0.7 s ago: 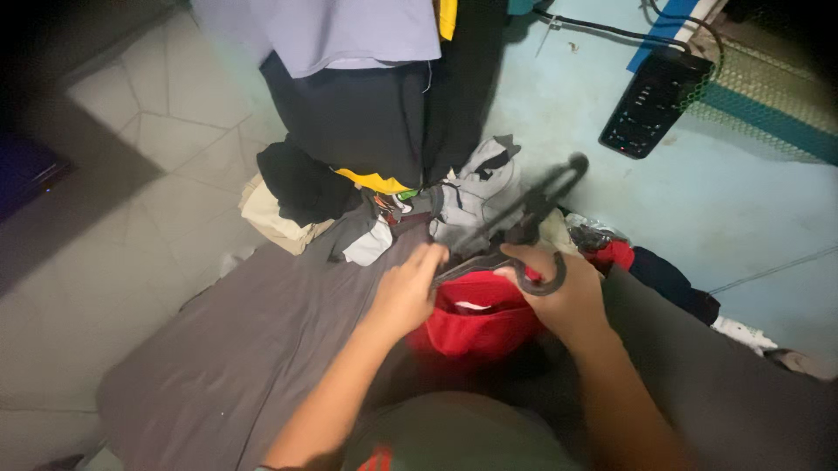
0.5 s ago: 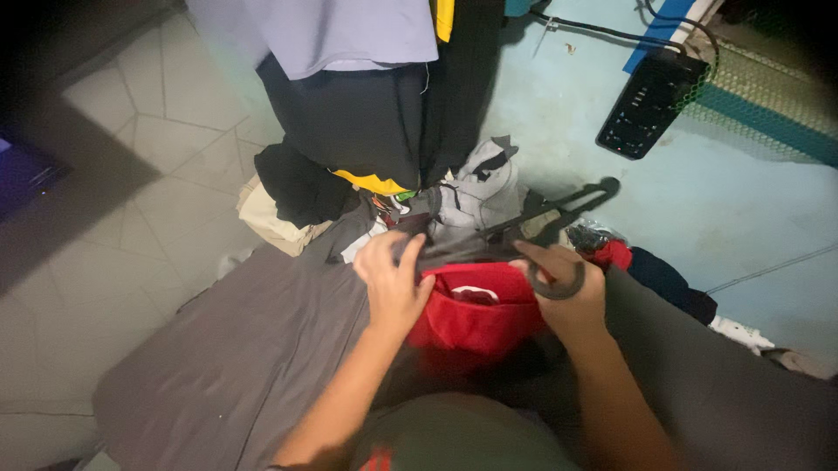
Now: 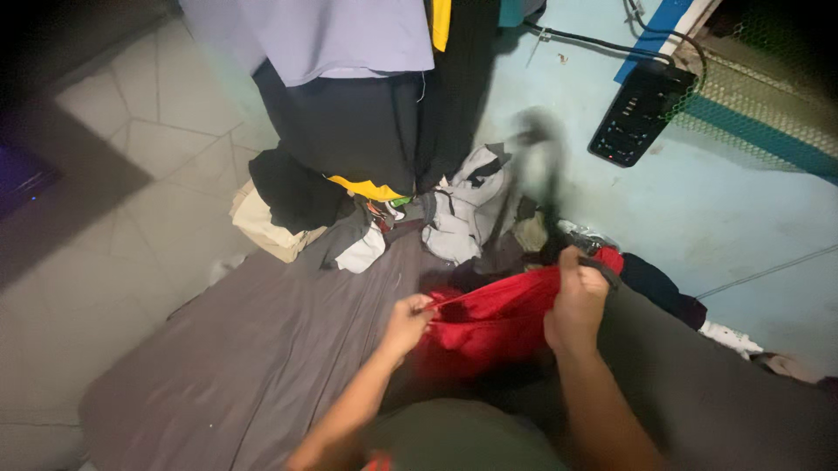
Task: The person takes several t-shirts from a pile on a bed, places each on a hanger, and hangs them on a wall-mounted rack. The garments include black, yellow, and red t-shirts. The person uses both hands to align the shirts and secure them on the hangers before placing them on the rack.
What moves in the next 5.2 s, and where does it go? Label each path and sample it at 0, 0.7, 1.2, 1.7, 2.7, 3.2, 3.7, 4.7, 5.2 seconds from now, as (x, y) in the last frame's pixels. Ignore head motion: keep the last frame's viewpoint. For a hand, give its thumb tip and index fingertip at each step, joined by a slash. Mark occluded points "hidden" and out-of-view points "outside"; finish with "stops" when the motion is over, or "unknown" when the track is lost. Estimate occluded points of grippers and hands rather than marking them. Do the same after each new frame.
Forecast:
red t-shirt: (490, 324) (426, 310) (440, 297) (462, 313) (476, 331) (495, 290) (473, 177) outside outside
black plastic hanger: (540, 229) (567, 229) (481, 248) (479, 268) (507, 243) (548, 173) outside outside outside
left hand: (436, 309)/(440, 301) (446, 244)/(453, 254) (408, 213)/(413, 215) (396, 236)/(379, 251) (489, 275)/(490, 276) outside unknown
right hand: (567, 251)/(557, 280) (617, 226)/(603, 231) (527, 248)/(513, 261) (497, 269)/(506, 273) (507, 307)/(510, 277) (611, 235)/(601, 187) outside outside outside

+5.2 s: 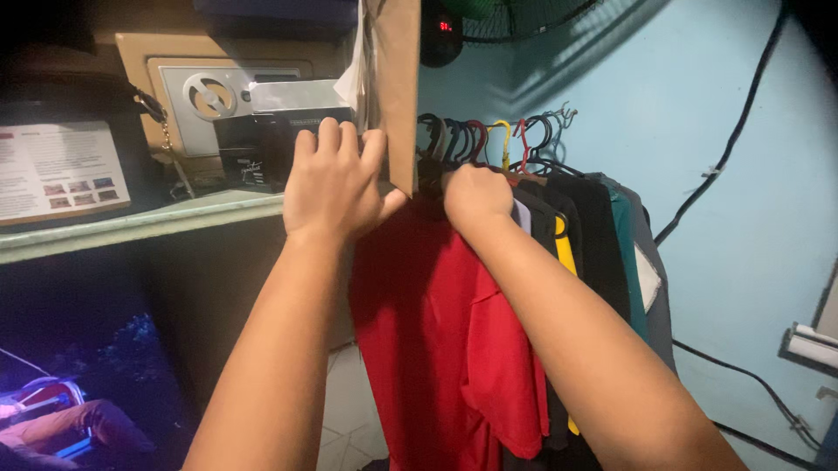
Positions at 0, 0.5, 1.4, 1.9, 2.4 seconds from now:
left hand: (399, 197)/(362, 143) (393, 190)/(354, 137) outside outside outside
right hand: (462, 188)/(461, 193) (458, 230)/(456, 189) outside/(598, 460) outside outside

